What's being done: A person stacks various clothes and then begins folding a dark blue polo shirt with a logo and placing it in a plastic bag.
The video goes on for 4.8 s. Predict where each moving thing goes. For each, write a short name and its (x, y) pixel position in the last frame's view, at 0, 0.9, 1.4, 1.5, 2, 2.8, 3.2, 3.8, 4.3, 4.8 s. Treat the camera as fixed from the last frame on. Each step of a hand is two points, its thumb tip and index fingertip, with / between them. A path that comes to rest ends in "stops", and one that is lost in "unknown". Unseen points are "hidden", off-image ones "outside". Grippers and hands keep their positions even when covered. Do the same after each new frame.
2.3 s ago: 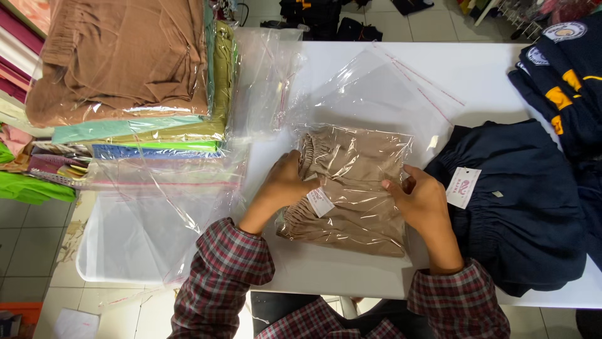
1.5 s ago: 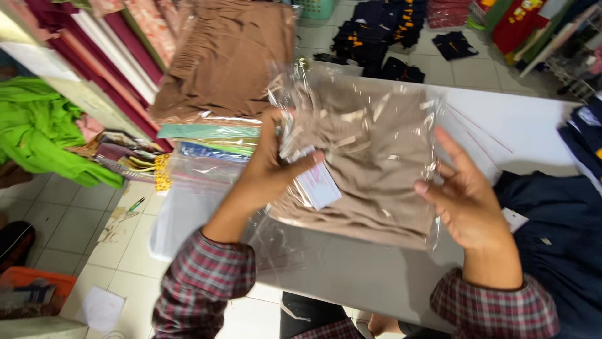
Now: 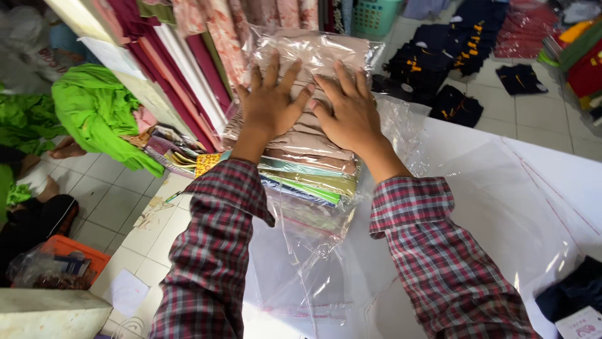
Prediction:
empty clear plastic bag: (503, 221) (503, 221) (503, 221) (503, 221) (503, 221) (503, 221) (503, 221) (506, 219) (500, 221) (472, 213)
left hand: (313, 86)/(300, 59) (313, 71)/(304, 57) (312, 75)/(302, 54) (314, 73)/(299, 42) (317, 76)/(302, 52) (314, 78)/(301, 56) (406, 141)/(401, 123) (469, 253)/(467, 253) (484, 251)/(488, 255) (429, 220)/(441, 224)
right hand: (316, 103)/(316, 75) (318, 78)/(317, 66) (318, 80)/(317, 66) (319, 78)/(317, 62) (326, 92)/(326, 67) (325, 94)/(324, 71) (424, 141)/(424, 117) (502, 309)/(504, 294) (573, 242)/(591, 249) outside/(541, 230)

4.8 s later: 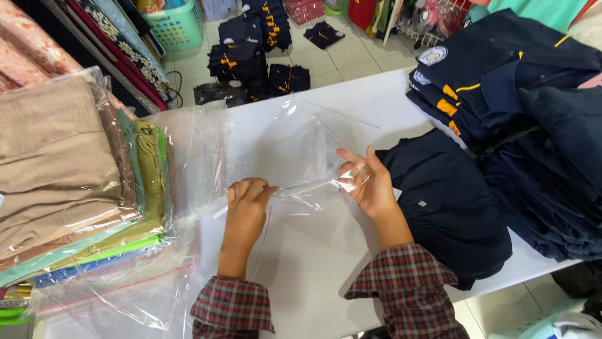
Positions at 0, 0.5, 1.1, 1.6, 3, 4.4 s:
empty clear plastic bag: (292, 169) (306, 186) (324, 187) (300, 176) (287, 172) (248, 176)
left hand: (264, 196)/(274, 192) (276, 200)/(277, 204) (328, 204)/(318, 192) (254, 183)/(251, 179) (257, 184)/(255, 172) (207, 185)/(226, 176)
right hand: (371, 145)/(339, 152) (346, 154)/(329, 168) (313, 187)/(321, 186) (339, 164)/(339, 156) (329, 175)/(329, 179) (294, 205)/(285, 198)

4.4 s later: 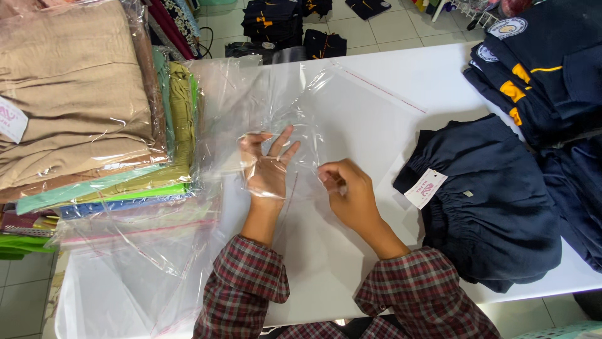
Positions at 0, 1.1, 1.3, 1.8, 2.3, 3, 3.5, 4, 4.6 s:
empty clear plastic bag: (280, 141) (267, 162) (286, 166) (278, 173) (267, 171) (250, 166) (297, 186) (316, 191) (337, 170)
left hand: (239, 144)/(259, 138) (245, 136)/(271, 130) (303, 143)/(317, 137) (270, 138)/(272, 126) (247, 135)/(260, 118) (248, 144)/(194, 121) (333, 168)/(319, 139) (321, 157)/(310, 134) (348, 190)/(337, 162)
right hand: (326, 179)/(318, 170) (301, 221)/(296, 228) (304, 223)/(296, 235) (300, 237)/(283, 246) (294, 245)/(279, 253) (295, 249)/(284, 245) (340, 163)/(358, 138) (393, 133)/(389, 135) (423, 129)/(417, 130)

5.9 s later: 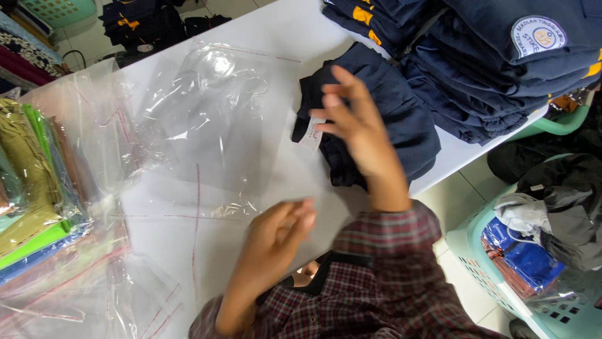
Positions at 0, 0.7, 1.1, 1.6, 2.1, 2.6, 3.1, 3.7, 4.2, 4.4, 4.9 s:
navy elastic-waist garment with tag: (386, 113) (361, 117) (367, 119) (354, 149) (353, 148) (349, 150) (346, 153) (349, 142) (328, 129) (326, 125) (342, 142)
left hand: (310, 217)/(314, 203) (368, 122)/(330, 139) (371, 131)/(310, 130) (354, 158)/(311, 154) (344, 153)/(286, 139) (324, 152)/(288, 134) (320, 158)/(282, 147) (354, 179)/(359, 160) (308, 153)/(305, 139) (314, 151)/(309, 136) (390, 215)/(384, 189)
right hand: (332, 98)/(334, 70) (392, 117)/(423, 111) (393, 122)/(419, 109) (391, 154)/(396, 161) (372, 137)/(390, 122) (389, 139)/(404, 132) (377, 148)/(401, 132) (379, 116)/(385, 94) (398, 104)/(372, 115) (388, 99)/(362, 111) (347, 135)/(371, 101)

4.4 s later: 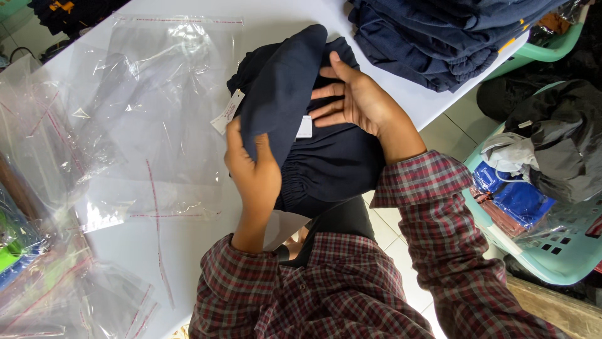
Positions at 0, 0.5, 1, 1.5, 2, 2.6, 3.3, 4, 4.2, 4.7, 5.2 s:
empty clear plastic bag: (150, 127) (150, 127) (150, 127) (150, 127) (150, 127) (150, 127) (150, 127) (150, 127) (150, 127) (147, 123) (121, 126)
navy elastic-waist garment with tag: (282, 94) (299, 112) (299, 118) (301, 119) (308, 119) (307, 118) (345, 97) (371, 108) (370, 105) (365, 114) (359, 113)
left hand: (258, 128)/(252, 112) (355, 185)/(345, 158) (278, 126)/(240, 114) (268, 135)/(243, 105) (287, 121)/(271, 77) (271, 137)/(285, 65) (256, 134)/(254, 112) (96, 243)/(109, 191) (110, 199)/(109, 204) (127, 208)/(117, 185) (81, 220)/(71, 180)
right hand: (334, 54)/(317, 72) (302, 102)/(326, 59) (307, 101)/(318, 60) (312, 96)/(318, 56) (306, 81)/(320, 63) (284, 126)/(309, 54) (339, 102)/(352, 92) (388, 142)/(377, 126) (382, 149)/(374, 124) (385, 143)/(373, 113) (389, 145)/(373, 114)

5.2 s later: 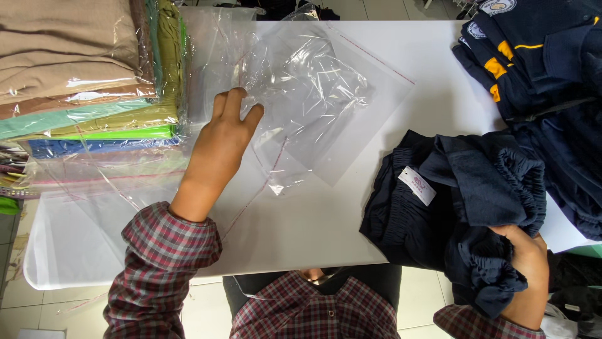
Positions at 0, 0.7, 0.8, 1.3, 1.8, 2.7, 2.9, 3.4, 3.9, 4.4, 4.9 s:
empty clear plastic bag: (301, 99) (321, 110) (319, 111) (318, 116) (307, 108) (318, 88) (308, 83) (300, 76) (306, 87) (300, 89) (303, 93)
navy elastic-waist garment with tag: (484, 207) (464, 198) (462, 197) (448, 193) (431, 181) (368, 195) (380, 183) (377, 175) (357, 211) (401, 207) (396, 208)
left hand: (228, 142)/(253, 113) (279, 127)/(286, 130) (278, 129)/(279, 133) (277, 149)/(265, 134) (288, 132)/(254, 126) (307, 120)/(286, 117) (320, 126)/(295, 120) (306, 129)/(307, 125) (267, 114)/(278, 85) (293, 148)/(295, 96) (298, 132)/(300, 128)
right hand: (498, 248)/(498, 215) (470, 217)/(479, 196) (468, 217)/(479, 197) (456, 216)/(466, 196) (432, 202)/(439, 174) (391, 220)/(382, 194) (392, 197)/(386, 182) (372, 200)/(379, 180) (375, 233)/(375, 213) (418, 251)/(419, 227) (423, 291)/(420, 273)

